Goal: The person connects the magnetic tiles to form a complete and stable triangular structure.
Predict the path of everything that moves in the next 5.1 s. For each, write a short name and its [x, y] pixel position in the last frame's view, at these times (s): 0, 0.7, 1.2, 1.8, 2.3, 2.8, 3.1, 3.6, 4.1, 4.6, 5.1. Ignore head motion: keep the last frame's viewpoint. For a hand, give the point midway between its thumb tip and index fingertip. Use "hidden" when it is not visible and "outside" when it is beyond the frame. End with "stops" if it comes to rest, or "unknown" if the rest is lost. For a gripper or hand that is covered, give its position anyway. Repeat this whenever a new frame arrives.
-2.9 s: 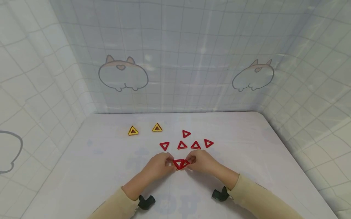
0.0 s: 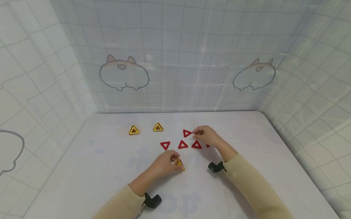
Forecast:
red triangular magnetic tile: [187, 133] [186, 133] [186, 133] [187, 133] [190, 134] [191, 144] [190, 150] [188, 160] [186, 162] stops
right hand: [188, 136] [181, 133] [180, 134] [181, 134] [183, 136] [184, 146] [184, 153] [182, 163] [179, 165] stops

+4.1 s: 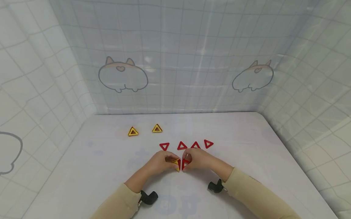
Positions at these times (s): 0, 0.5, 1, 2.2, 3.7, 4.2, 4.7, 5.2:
red and yellow magnetic tile assembly: [177, 164] [177, 164] [178, 165] [178, 165] [179, 154] [183, 138] [186, 130] [186, 130]
left hand: [174, 165] [174, 165] [174, 165] [173, 165] [177, 152] [179, 135] [182, 127] [182, 126]
right hand: [179, 167] [179, 167] [178, 166] [175, 166] [201, 145] stops

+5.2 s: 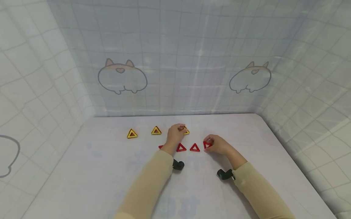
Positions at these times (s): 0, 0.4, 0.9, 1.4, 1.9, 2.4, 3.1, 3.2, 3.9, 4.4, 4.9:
red triangular magnetic tile: [207, 145] [207, 145] [208, 149] [206, 155] [202, 162] [196, 163] [194, 163] [194, 164] [190, 164] [186, 165] [185, 165]
red triangular magnetic tile: [161, 147] [161, 147] [161, 147] [163, 147] [162, 150] [160, 157] [159, 160] [159, 160] [166, 165] [171, 167] [173, 167]
left hand: [181, 128] [180, 129] [169, 137] [161, 149] [161, 154] [160, 160] [154, 162] [154, 163] [162, 168] [169, 171] [171, 171]
right hand: [200, 147] [200, 147] [201, 151] [200, 159] [195, 165] [189, 167] [187, 168] [187, 168] [183, 168] [179, 168] [178, 170]

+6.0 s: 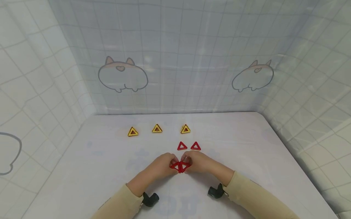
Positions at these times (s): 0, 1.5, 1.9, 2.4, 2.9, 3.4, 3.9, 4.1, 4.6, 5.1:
red triangular magnetic tile: [196, 147] [195, 146] [195, 147] [195, 152] [193, 159] [191, 162] [188, 163] [188, 163] [188, 162] [186, 160]
right hand: [178, 169] [191, 148] [190, 149] [191, 154] [189, 161] [186, 165] [184, 165] [184, 166] [183, 165] [182, 162]

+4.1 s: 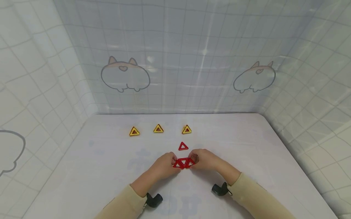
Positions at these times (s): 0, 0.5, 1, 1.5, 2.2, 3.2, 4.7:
left hand: [174, 168] [174, 166] [175, 163] [176, 162] stops
right hand: [185, 166] [185, 165] [184, 162] [182, 160] [181, 160] [183, 159] [179, 147]

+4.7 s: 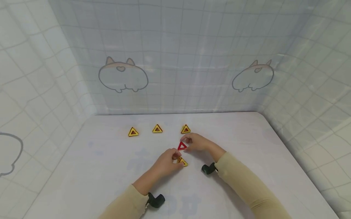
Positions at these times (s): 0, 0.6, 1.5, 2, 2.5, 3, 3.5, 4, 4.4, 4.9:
red triangular magnetic tile: [182, 147] [183, 146] [191, 155] [190, 160] [188, 161] [187, 162] [187, 163] [186, 162] [184, 162] [183, 162]
right hand: [178, 147] [179, 147] [187, 156] [187, 162] [184, 162] [184, 163] [184, 164] [182, 164] [180, 163] [179, 163]

